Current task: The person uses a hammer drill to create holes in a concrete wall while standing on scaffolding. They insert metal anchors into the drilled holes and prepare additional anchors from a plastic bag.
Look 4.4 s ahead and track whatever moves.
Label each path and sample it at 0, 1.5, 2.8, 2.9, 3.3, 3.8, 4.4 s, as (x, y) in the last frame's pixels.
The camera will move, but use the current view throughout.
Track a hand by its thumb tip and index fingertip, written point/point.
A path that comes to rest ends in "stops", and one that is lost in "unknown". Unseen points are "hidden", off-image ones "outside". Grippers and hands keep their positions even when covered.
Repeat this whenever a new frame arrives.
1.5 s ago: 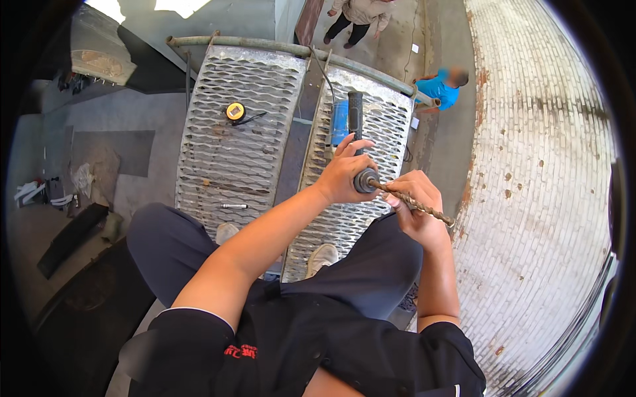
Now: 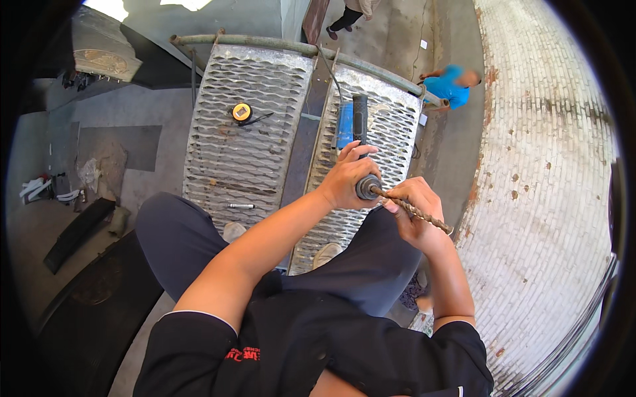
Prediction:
long masonry drill bit: (412, 209) (418, 206) (426, 206) (425, 207) (420, 200) (388, 181) (408, 182)
left hand: (378, 198)/(378, 180) (382, 195)/(380, 179) (382, 193)/(382, 177) (383, 194)/(382, 177) (382, 194)/(381, 174) (334, 189)/(373, 161) (342, 133)/(352, 133)
right hand: (382, 206)/(393, 196) (399, 201)/(405, 195) (377, 196)/(386, 178) (376, 196)/(385, 177) (374, 198)/(386, 176) (358, 191)/(377, 178) (373, 195)/(391, 176)

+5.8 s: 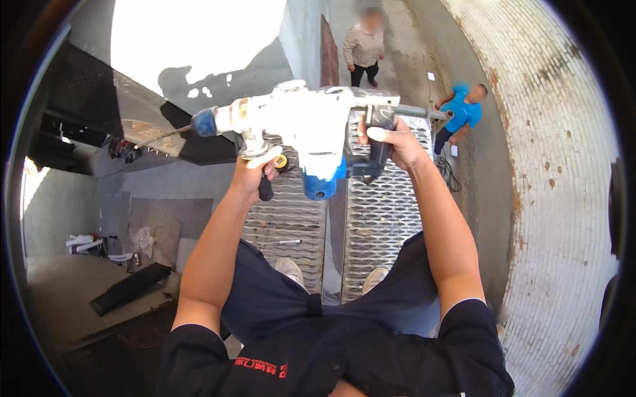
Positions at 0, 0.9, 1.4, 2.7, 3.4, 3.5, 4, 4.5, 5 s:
grey and blue hammer drill: (310, 127) (329, 130) (338, 128) (299, 162) (289, 352) (295, 380) outside (146, 337) (235, 171)
long masonry drill bit: (163, 136) (189, 118) (193, 117) (175, 125) (153, 243) (146, 252) (103, 234) (78, 196) (100, 168)
left hand: (276, 152)/(273, 153) (283, 154)/(288, 157) (259, 148)/(290, 148) (271, 177)/(264, 177) (282, 343)/(264, 314) (285, 362)/(266, 332) (275, 372)/(261, 341) (192, 340)/(187, 305) (247, 261)/(218, 229)
right hand: (375, 133)/(366, 120) (390, 128)/(375, 127) (399, 122)/(385, 126) (364, 176)/(354, 168) outside outside unknown

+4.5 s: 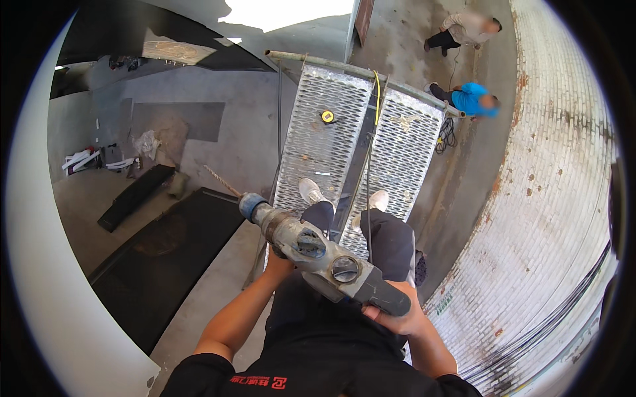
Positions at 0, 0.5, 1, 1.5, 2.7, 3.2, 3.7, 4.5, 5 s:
grey and blue hammer drill: (320, 256) (370, 206) (395, 123) (331, 147) outside outside hidden hidden hidden
long masonry drill bit: (222, 181) (238, 157) (232, 75) (184, 105) (209, 7) hidden hidden hidden hidden
left hand: (305, 250)/(301, 232) (344, 216)/(324, 196) (362, 140)/(339, 130) (297, 166)/(290, 152) (357, 18)/(343, 23) outside unknown
right hand: (365, 311)/(368, 299) (437, 234)/(432, 224) (465, 158)/(465, 147) (422, 146)/(399, 106) (476, 3)/(478, 14) outside unknown

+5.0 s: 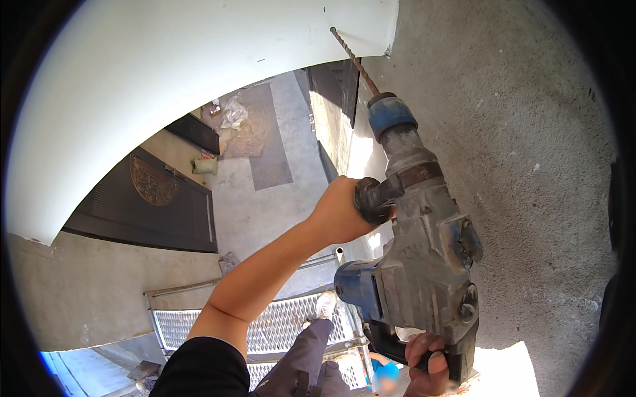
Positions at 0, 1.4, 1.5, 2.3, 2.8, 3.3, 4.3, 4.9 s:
grey and blue hammer drill: (421, 248) (409, 237) (408, 237) (391, 257) (393, 257) (394, 256) (384, 238) (368, 236)
long masonry drill bit: (355, 62) (347, 54) (346, 54) (344, 57) (343, 57) (345, 55) (344, 57) (338, 51)
left hand: (392, 215)/(380, 211) (379, 203)/(372, 190) (380, 204)/(373, 190) (366, 221)/(354, 184) (370, 217)/(364, 199) (369, 215)/(362, 196) (363, 208)/(355, 174) (363, 206)/(371, 174)
right hand: (435, 361)/(428, 344) (427, 351)/(410, 350) (428, 351)/(411, 348) (361, 361)/(361, 351) (365, 353)/(365, 345) (361, 352)/(361, 342) (372, 360)/(371, 353) (346, 364)/(355, 350)

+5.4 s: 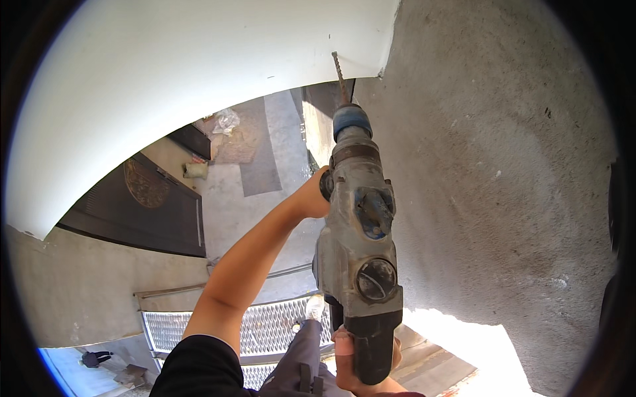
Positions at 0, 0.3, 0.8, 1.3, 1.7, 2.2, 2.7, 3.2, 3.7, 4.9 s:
grey and blue hammer drill: (356, 233) (364, 235) (361, 234) (383, 232) (384, 231) (389, 229) (390, 228) (396, 225) (398, 224) (400, 220)
long masonry drill bit: (340, 78) (342, 81) (341, 82) (347, 84) (348, 84) (350, 84) (352, 84) stops
left hand: (351, 205)/(358, 182) (348, 207)/(352, 178) (346, 206)/(347, 183) (361, 203)/(353, 187) (361, 202)/(354, 190) (362, 198)/(353, 189) stops
right hand: (336, 339)/(342, 328) (355, 328)/(349, 332) (351, 323)/(346, 321) (392, 308)/(384, 312) (395, 304)/(384, 309) (404, 301)/(401, 301) (411, 301)/(405, 305) (416, 305)/(412, 307) (418, 305)/(413, 305) (426, 300)/(421, 302)

